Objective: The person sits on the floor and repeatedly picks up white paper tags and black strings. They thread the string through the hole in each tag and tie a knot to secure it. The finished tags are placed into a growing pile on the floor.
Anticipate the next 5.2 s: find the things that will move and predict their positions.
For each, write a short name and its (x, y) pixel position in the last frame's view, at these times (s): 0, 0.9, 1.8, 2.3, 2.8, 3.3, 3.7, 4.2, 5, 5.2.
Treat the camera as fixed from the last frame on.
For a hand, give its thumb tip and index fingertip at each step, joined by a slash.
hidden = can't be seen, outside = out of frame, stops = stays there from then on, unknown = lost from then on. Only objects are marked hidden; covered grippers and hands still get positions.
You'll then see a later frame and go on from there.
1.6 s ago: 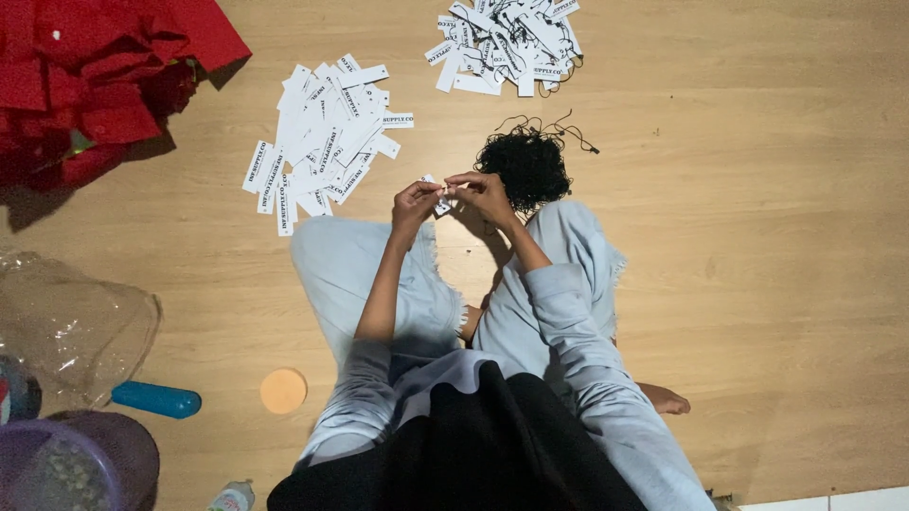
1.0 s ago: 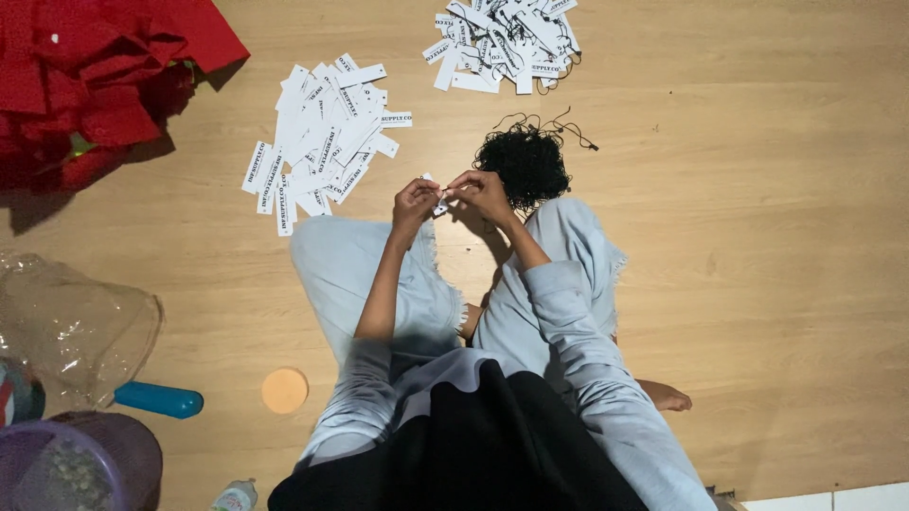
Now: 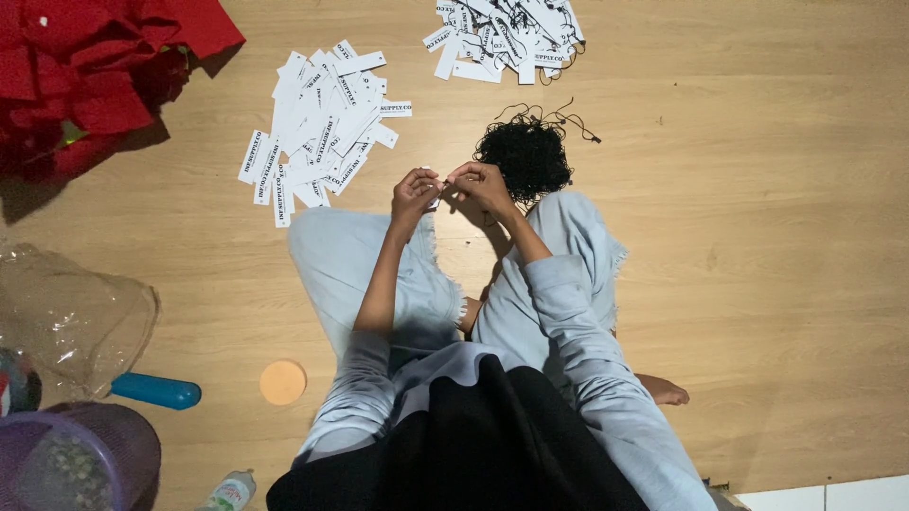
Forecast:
white paper tag with black string: (430, 192) (430, 192) (431, 192) (429, 192) (430, 193) (430, 192) (431, 194) (433, 197) (439, 145) (498, 51)
right hand: (450, 181)/(449, 174) (451, 183)/(449, 177) (450, 184)/(448, 177) (451, 184)/(448, 176) (450, 185)/(448, 177) (448, 186)/(443, 175) (446, 190)/(442, 180) (449, 192)/(444, 183) (467, 121)/(468, 122) (519, 12)/(512, 3)

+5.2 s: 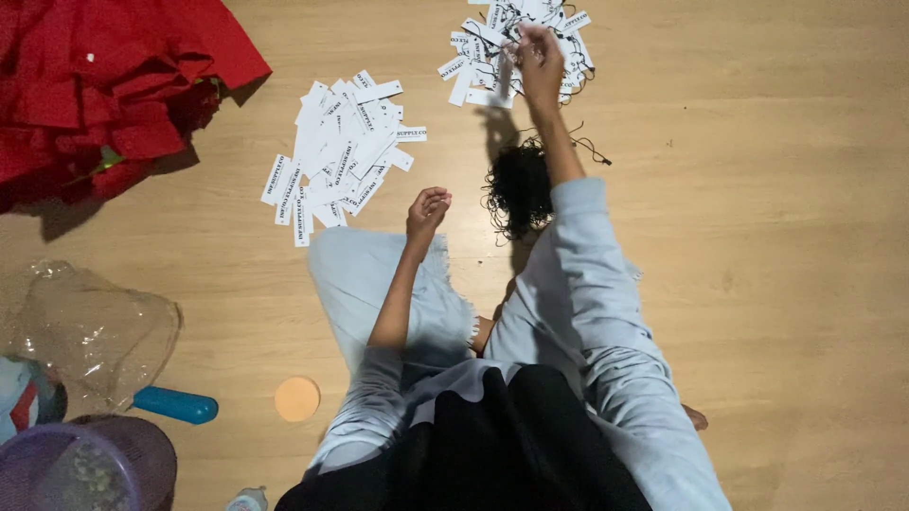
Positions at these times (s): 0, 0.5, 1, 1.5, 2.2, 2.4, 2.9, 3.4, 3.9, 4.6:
black string: hidden hidden (535, 170) (519, 186) (473, 206) (469, 204) (468, 189) (464, 212) (461, 189) (461, 184)
left hand: (448, 200)/(445, 192) (455, 200)/(452, 192) (453, 203)/(450, 194) (453, 203)/(450, 195) (466, 214)/(467, 198) (465, 212)/(466, 204) (456, 204)/(454, 197) (460, 210)/(459, 200) (427, 191)/(424, 187) (420, 187)/(413, 184)
right hand: (526, 37)/(519, 29) (533, 162)/(542, 147) (530, 164)/(531, 164) (515, 182)/(517, 182) (474, 215)/(469, 205) (470, 218)/(465, 207) (481, 203)/(477, 200) (471, 212)/(467, 210) (494, 187)/(495, 184) (506, 174)/(510, 171)

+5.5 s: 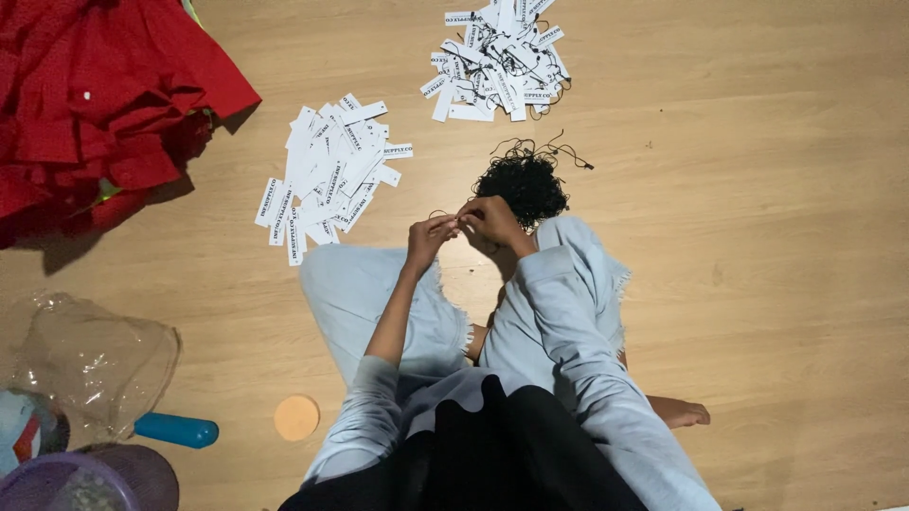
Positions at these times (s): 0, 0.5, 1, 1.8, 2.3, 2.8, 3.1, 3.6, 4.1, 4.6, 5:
black string: (449, 216) (454, 219) (457, 191) (459, 217) (457, 214) (454, 219) (450, 215) (470, 196) (468, 200) stops
white paper tag: hidden hidden hidden hidden hidden hidden hidden hidden hidden (329, 171) (365, 195)
left hand: (458, 224)/(457, 216) (456, 222)/(452, 217) (410, 201)/(408, 200) (461, 225)/(457, 215) (453, 220)/(452, 218) (453, 221)/(453, 219) (434, 211)/(431, 208) (371, 179)/(364, 161) (353, 181)/(351, 174) (329, 178)/(328, 179) (378, 206)/(351, 173)
right hand: (461, 220)/(458, 216) (459, 223)/(459, 216) (507, 183)/(503, 180) (464, 219)/(457, 207) (467, 210)/(463, 201) (452, 221)/(449, 215) (463, 196)/(464, 193) (476, 188)/(475, 182) (472, 190)/(472, 185) (470, 195)/(474, 193) (463, 198)/(462, 191)

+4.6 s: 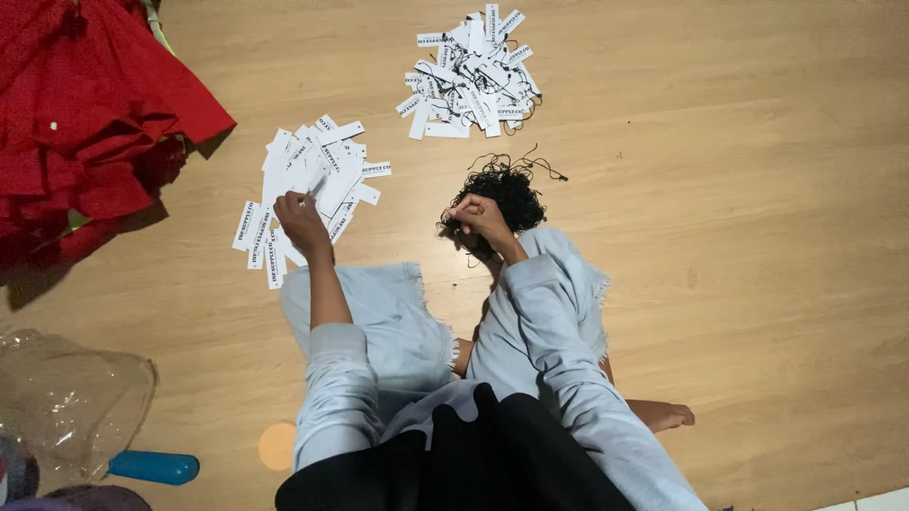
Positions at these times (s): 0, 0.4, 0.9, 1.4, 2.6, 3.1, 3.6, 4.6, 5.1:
black string: (447, 216) (443, 217) (435, 228) (435, 230) (430, 228) (429, 229) (419, 225) (430, 225) (424, 232)
white paper tag: (307, 193) (344, 216) (424, 238) (424, 242) (424, 250) (422, 252) (398, 245) (403, 241) (415, 246)
left hand: (307, 200)/(306, 201) (357, 226)/(329, 195) (428, 230)/(426, 224) (431, 230)/(432, 224) (425, 229)/(427, 223) (425, 232)/(426, 230) (391, 221)/(395, 219) (406, 222)/(407, 221) (410, 223)/(410, 224)
right hand: (449, 212)/(454, 209) (442, 215)/(441, 208) (434, 229)/(431, 223) (435, 233)/(435, 230) (430, 231)/(430, 224) (432, 236)/(426, 225) (440, 231)/(434, 222) (460, 199)/(458, 193) (433, 225)/(428, 218)

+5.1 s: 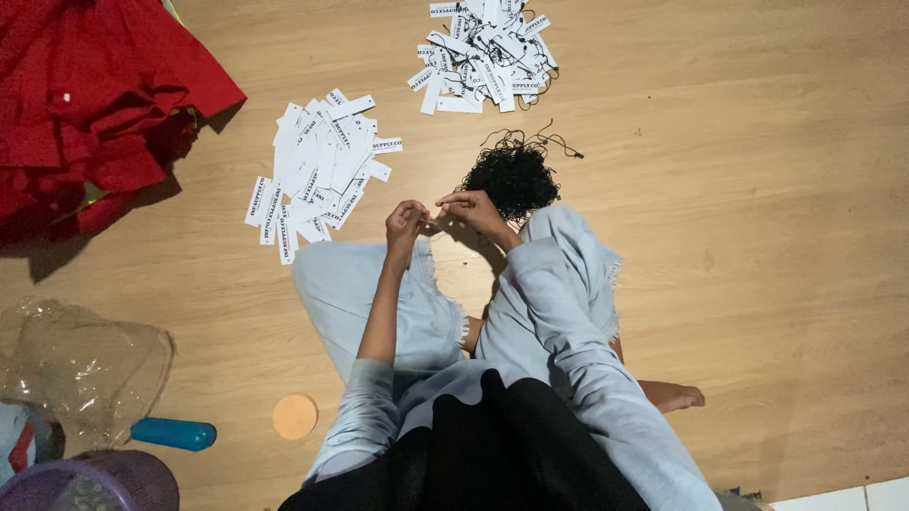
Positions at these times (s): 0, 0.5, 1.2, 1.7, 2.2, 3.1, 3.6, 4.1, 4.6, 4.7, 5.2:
left hand: (420, 204)/(420, 205) (416, 202)/(418, 202) (430, 208)/(428, 199) (437, 210)/(436, 202) stops

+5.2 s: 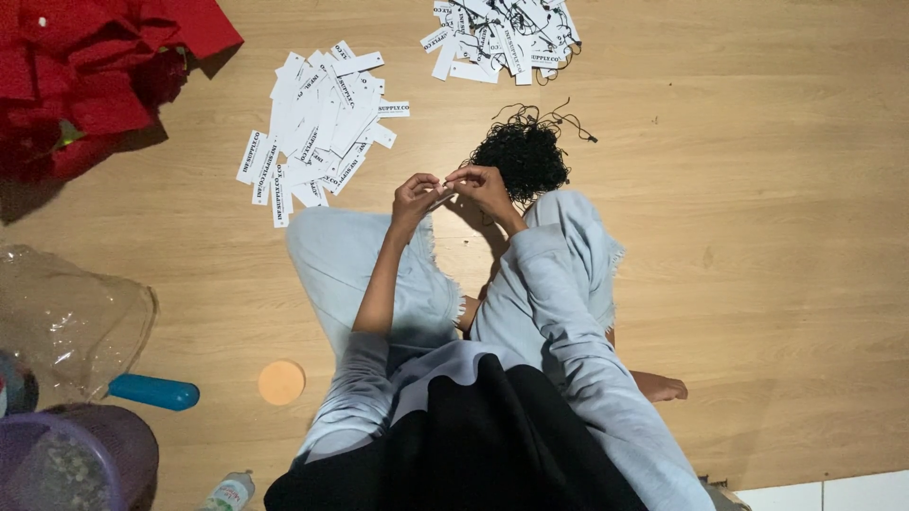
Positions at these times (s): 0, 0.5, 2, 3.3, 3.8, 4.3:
black string: hidden hidden (513, 140) (484, 180) stops
left hand: (443, 188)/(437, 178) (444, 189)/(437, 179) (567, 259)/(559, 245) (470, 208)/(465, 181) (453, 199)/(458, 197) (455, 199)/(456, 191)
right hand: (449, 187)/(448, 178) (446, 187)/(445, 177) (509, 143)/(509, 140) (481, 179)/(483, 168) (490, 164)/(493, 157) (511, 157)/(514, 153)

